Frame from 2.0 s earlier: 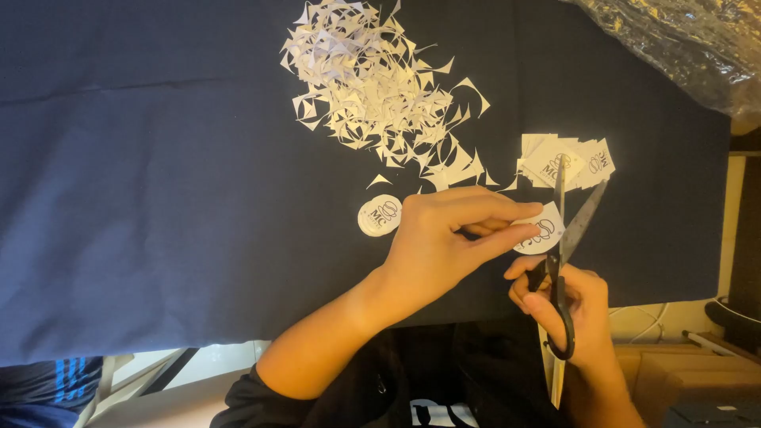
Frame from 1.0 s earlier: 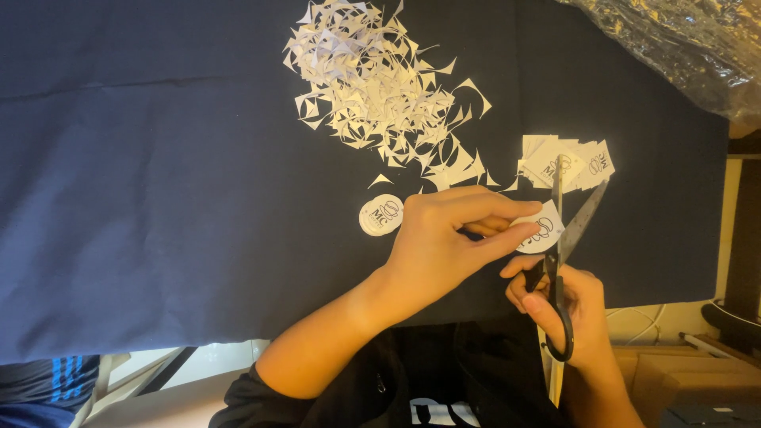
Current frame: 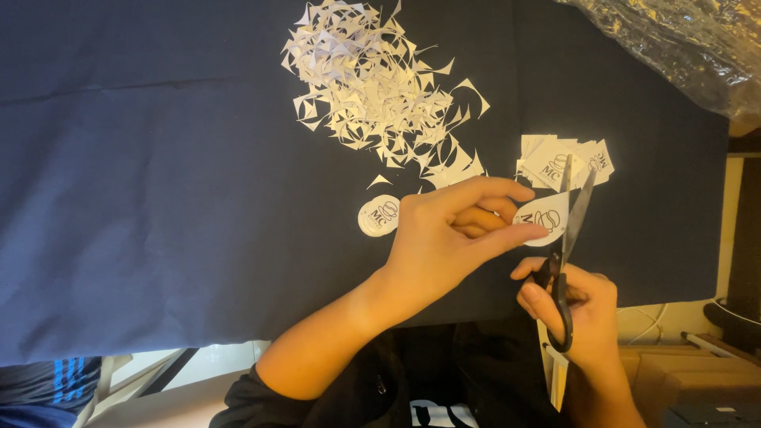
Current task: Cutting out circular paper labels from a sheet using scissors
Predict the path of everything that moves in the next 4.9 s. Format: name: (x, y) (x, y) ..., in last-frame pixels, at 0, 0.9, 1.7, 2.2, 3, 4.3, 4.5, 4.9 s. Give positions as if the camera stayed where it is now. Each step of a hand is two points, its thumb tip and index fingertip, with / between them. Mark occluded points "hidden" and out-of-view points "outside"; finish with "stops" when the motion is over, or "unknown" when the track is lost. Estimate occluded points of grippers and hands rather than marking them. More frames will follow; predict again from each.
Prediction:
white paper MC label: (541, 220) (537, 227) (535, 225) (537, 232) (530, 235) (524, 242) (524, 231) (513, 205)
left hand: (540, 239)/(527, 201) (529, 230)/(541, 203) (528, 233)/(529, 206) (528, 239)/(534, 209) (527, 237)/(539, 212) (525, 242)/(530, 224) (524, 229)/(533, 205) (506, 199)/(518, 184)
right hand: (521, 282)/(517, 281) (522, 286)/(514, 280) (519, 288)/(515, 283) (521, 289)/(518, 286) (527, 293)/(523, 291) (527, 294)/(530, 301) (524, 284)/(523, 292) (556, 302)/(513, 291)

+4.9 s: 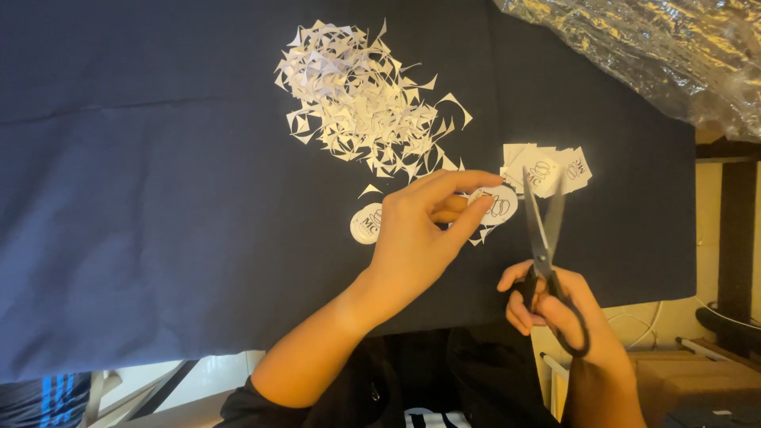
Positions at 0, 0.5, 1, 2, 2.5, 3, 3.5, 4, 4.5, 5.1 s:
black-handled scissors: (543, 259) (529, 257) (516, 249) (582, 263) (580, 273) (543, 248) (563, 207) (517, 251) (523, 247) (508, 245)
white paper MC label: (493, 204) (407, 200) (377, 237) stops
white paper MC label: hidden hidden hidden hidden (530, 168) (524, 176) (499, 204) (520, 192) (519, 206) (519, 208)
left hand: (488, 200)/(498, 186) (409, 205)/(419, 188) (388, 249)/(395, 202) (532, 166)/(551, 158) (497, 181)/(555, 143) (515, 192)/(533, 176) (500, 211)/(493, 189) (504, 209)/(505, 192) (513, 223)/(505, 213) (513, 224)/(504, 218)
right hand: (541, 298)/(501, 292) (516, 287)/(496, 291) (502, 276)/(483, 280) (568, 289)/(530, 280) (568, 310)/(527, 285) (520, 282)/(497, 260) (506, 215)/(522, 204) (498, 299)/(477, 264) (508, 298)/(486, 286) (484, 287)/(470, 277)

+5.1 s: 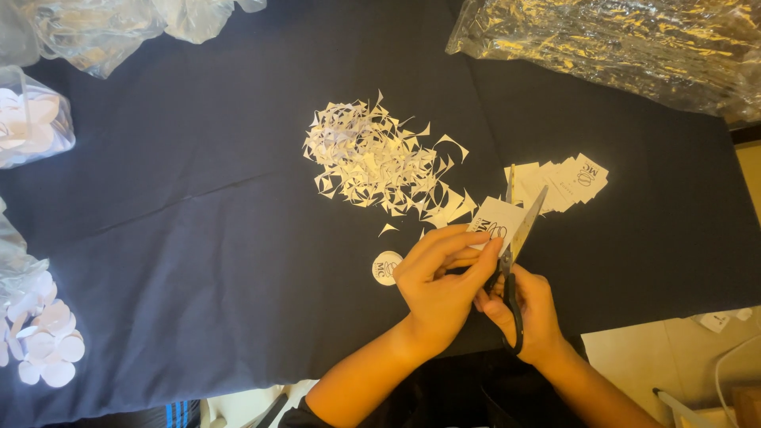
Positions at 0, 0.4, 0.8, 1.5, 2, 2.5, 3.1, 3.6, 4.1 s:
black-handled scissors: (508, 260) (511, 261) (516, 263) (530, 268) (531, 265) (533, 265) (545, 270) (549, 275) (551, 275)
white paper MC label: (496, 226) (497, 226) (499, 227) (512, 231) (515, 233) (515, 234) (515, 241) (516, 242) (515, 248)
left hand: (495, 240)/(482, 237) (496, 240)/(483, 234) (499, 243)/(486, 235) (510, 248)/(503, 236) (512, 251)/(506, 235) (510, 251)/(505, 236) (512, 258)/(508, 242) (513, 258)/(508, 229) (511, 263)/(513, 235)
right hand: (484, 302)/(481, 295) (484, 298)/(487, 301) (489, 293)/(492, 296) (506, 299)/(502, 288) (509, 298)/(502, 285) (510, 296)/(503, 287) (523, 305)/(525, 304) (525, 308)/(525, 308) (527, 310)/(531, 306)

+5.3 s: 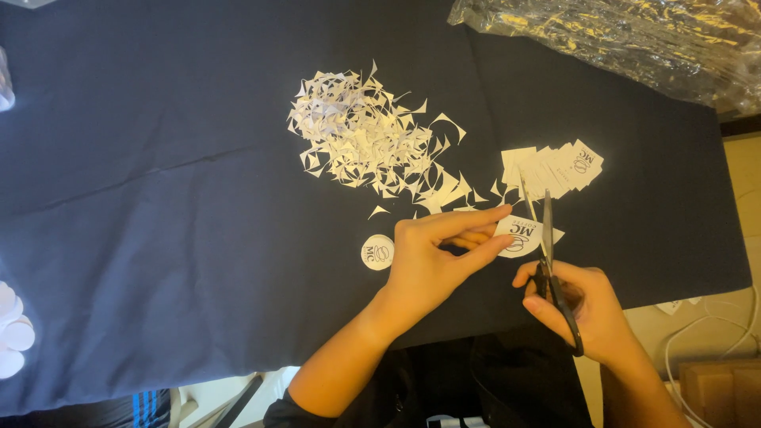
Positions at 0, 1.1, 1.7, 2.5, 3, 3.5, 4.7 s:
white paper MC label: (518, 235) (511, 223) (512, 230) (510, 231) (501, 220) (510, 224) (508, 226)
left hand: (510, 242)/(507, 209) (512, 237)/(499, 198) (508, 241)/(501, 215) (505, 238)/(502, 213) (496, 224)/(489, 218) (510, 237)/(503, 217) (507, 236)/(510, 217)
right hand: (520, 302)/(517, 293) (518, 293)/(522, 299) (514, 290)/(512, 287) (523, 295)/(531, 303) (510, 287)/(515, 295) (505, 286)/(502, 283) (519, 291)/(526, 302)

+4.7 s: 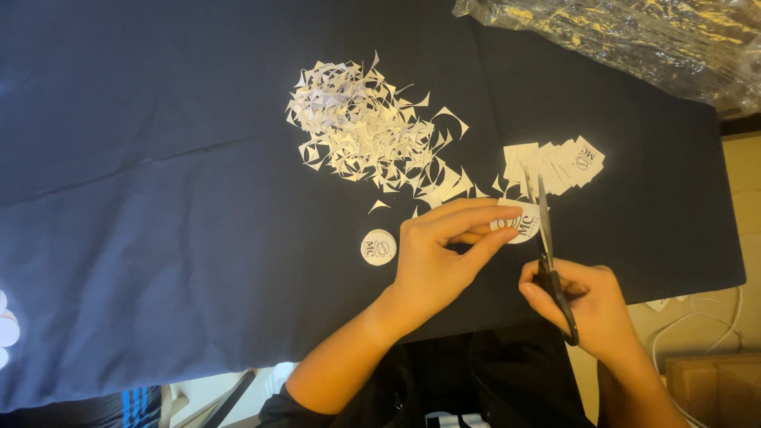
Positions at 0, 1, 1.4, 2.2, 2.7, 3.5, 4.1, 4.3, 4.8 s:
white paper MC label: (515, 221) (527, 234) (523, 235) (522, 224) (523, 228) (518, 229) (520, 236) stops
left hand: (513, 232)/(517, 213) (524, 245)/(527, 226) (522, 247)/(529, 228) (512, 235)/(507, 210) (516, 239)/(510, 214) (507, 234)/(509, 215) (512, 240)/(516, 221) (507, 229)/(516, 218) (506, 232)/(512, 216)
right hand: (520, 288)/(527, 299) (522, 293)/(515, 285) (523, 293)/(524, 295) (518, 292)/(514, 285) (519, 289)/(518, 287) (524, 294)/(535, 305) (522, 296)/(531, 306) (522, 296)/(523, 300) (513, 297)/(511, 294)

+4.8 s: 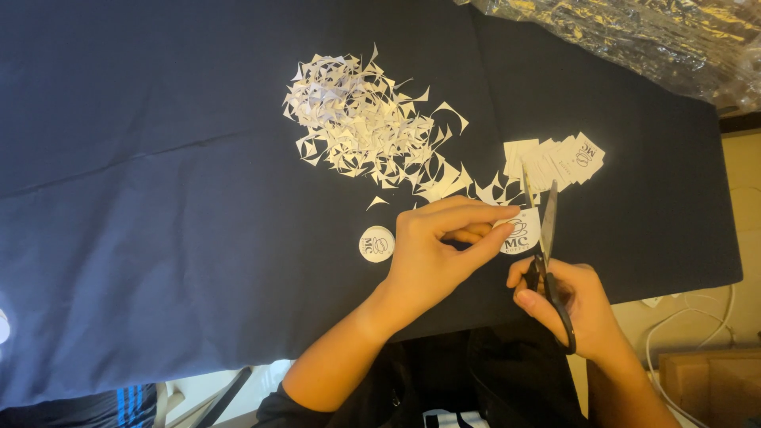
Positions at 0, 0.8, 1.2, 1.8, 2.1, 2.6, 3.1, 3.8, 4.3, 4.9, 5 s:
white paper MC label: (517, 231) (530, 218) (524, 222) (526, 224) (525, 227) (522, 226) (521, 225) (524, 234) (517, 229) stops
left hand: (509, 228)/(515, 213) (526, 242)/(511, 200) (514, 234)/(515, 232) (517, 238)/(518, 204) (518, 239)/(518, 204) (513, 234)/(519, 206) (510, 234)/(513, 209) (514, 244)/(519, 218) (507, 227)/(511, 213) stops
right hand: (513, 294)/(512, 291) (517, 274)/(521, 282) (514, 282)/(514, 274) (516, 285)/(517, 283) (512, 286)/(512, 278) (519, 285)/(524, 291) (517, 290)/(525, 293) (523, 289)/(525, 290) (523, 297)/(526, 295) stops

